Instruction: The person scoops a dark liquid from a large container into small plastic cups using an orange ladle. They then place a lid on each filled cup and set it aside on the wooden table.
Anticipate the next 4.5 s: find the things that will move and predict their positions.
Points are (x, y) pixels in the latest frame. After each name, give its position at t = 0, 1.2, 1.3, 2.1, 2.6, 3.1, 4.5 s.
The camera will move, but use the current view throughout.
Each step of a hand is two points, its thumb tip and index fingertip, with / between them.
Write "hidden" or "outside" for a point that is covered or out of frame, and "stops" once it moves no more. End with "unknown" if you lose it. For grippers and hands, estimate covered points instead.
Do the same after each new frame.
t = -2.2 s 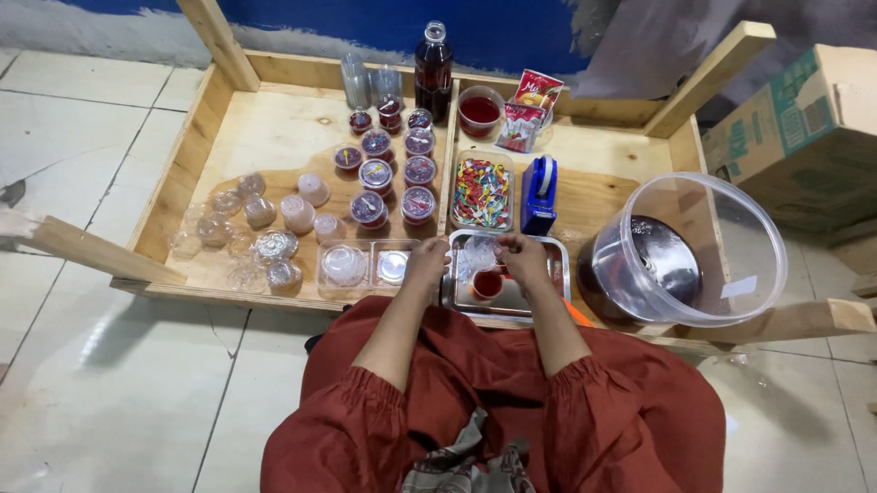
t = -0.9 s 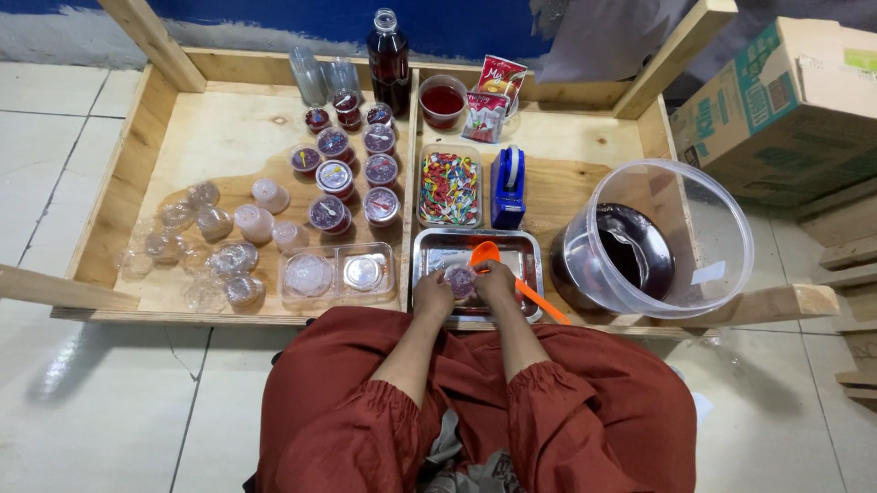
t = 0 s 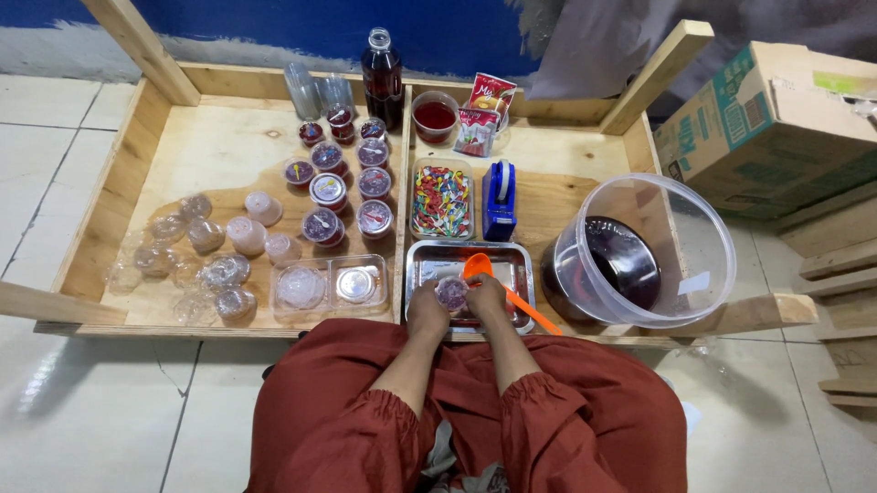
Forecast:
left hand: (444, 306)/(437, 285) (451, 301)/(448, 300) (449, 305)/(447, 299) (451, 309)/(438, 281) (445, 304)/(441, 285) stops
right hand: (459, 292)/(463, 286) (462, 289)/(460, 281) (462, 288)/(462, 282) (461, 284)/(458, 276) (448, 283)/(451, 279) (452, 278)/(458, 283) (444, 287)/(447, 276)

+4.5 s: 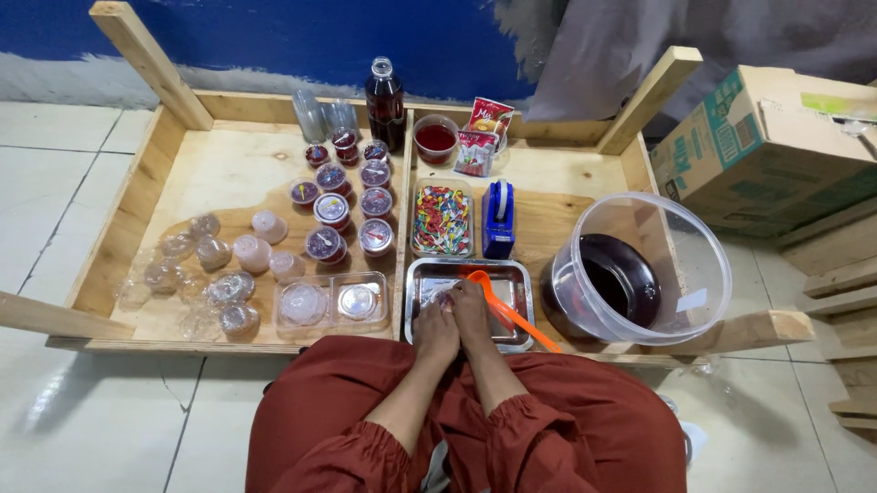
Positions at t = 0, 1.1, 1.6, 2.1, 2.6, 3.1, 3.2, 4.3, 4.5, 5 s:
tiny red plastic spoon: hidden hidden hidden hidden hidden hidden (447, 226) (460, 252) (457, 272) (453, 295)
left hand: (447, 309)/(441, 304) (440, 284)/(436, 287) (450, 299)/(444, 303) (451, 297)/(439, 294) (434, 266)/(433, 267) (430, 202)/(439, 217) (430, 199)/(437, 213) (459, 257)/(458, 250) (454, 281)/(456, 271) (445, 302)/(448, 299)
right hand: (445, 304)/(448, 293) (474, 294)/(468, 289) (449, 293)/(448, 286) (455, 294)/(461, 287) (468, 269)/(471, 263) (450, 222)/(447, 215) (447, 225)/(443, 219) (460, 249)/(463, 244) (458, 269)/(461, 264) (456, 294)/(455, 289)

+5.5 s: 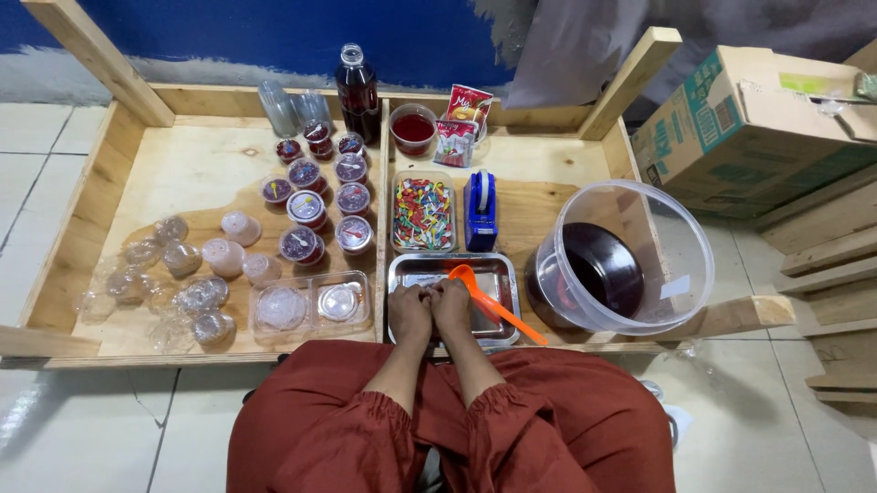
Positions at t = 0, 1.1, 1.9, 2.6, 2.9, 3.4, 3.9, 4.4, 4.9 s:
strip of clear tape: hidden hidden (489, 220) (490, 235) (488, 239) (488, 243) (454, 264) (430, 291) (436, 293)
left hand: (427, 296)/(423, 295) (466, 239)/(469, 235) (487, 226)/(488, 225) (490, 237)/(490, 237) (487, 239)/(489, 240) (486, 243)/(487, 242) (449, 263)/(451, 263) (422, 297)/(424, 297) (429, 298)/(430, 298)
right hand: (434, 292)/(436, 289) (502, 227)/(500, 225) (490, 222)/(491, 222) (489, 235)/(488, 234) (485, 238)/(485, 237) (484, 240)/(483, 239) (455, 262)/(454, 261) (442, 287)/(439, 282) (437, 293)/(435, 287)

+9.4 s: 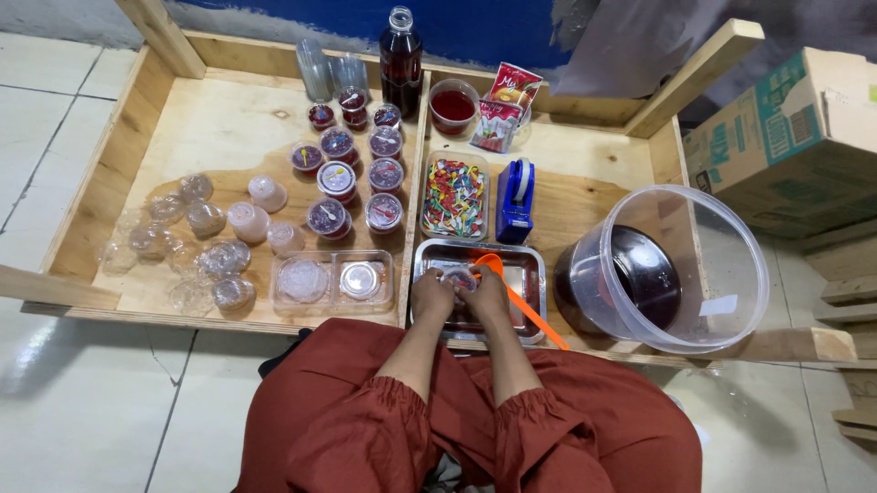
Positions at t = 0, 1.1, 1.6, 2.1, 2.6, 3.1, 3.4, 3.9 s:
small plastic cup of dark red liquid: (459, 283) (459, 290) (463, 301) (407, 243) (273, 168) (276, 175) (281, 183) (284, 191)
clear round plastic lid: (459, 279) (459, 288) (462, 298) (406, 240) (272, 165) (275, 172) (279, 180) (282, 186)
tiny red plastic spoon: (460, 279) (459, 288) (462, 298) (408, 240) (274, 166) (274, 173) hidden hidden
left hand: (449, 280)/(442, 276) (446, 285)/(445, 278) (452, 296)/(448, 288) (377, 243)/(384, 236) (226, 160)/(259, 174) (245, 166)/(269, 175) (251, 171)/(270, 186) (256, 170)/(275, 183)
right hand: (454, 292)/(468, 272) (467, 277)/(471, 277) (469, 286)/(471, 285) (421, 230)/(423, 228) (289, 152)/(291, 148) (278, 164)/(274, 159) (281, 174)/(279, 172) (279, 166)/(287, 167)

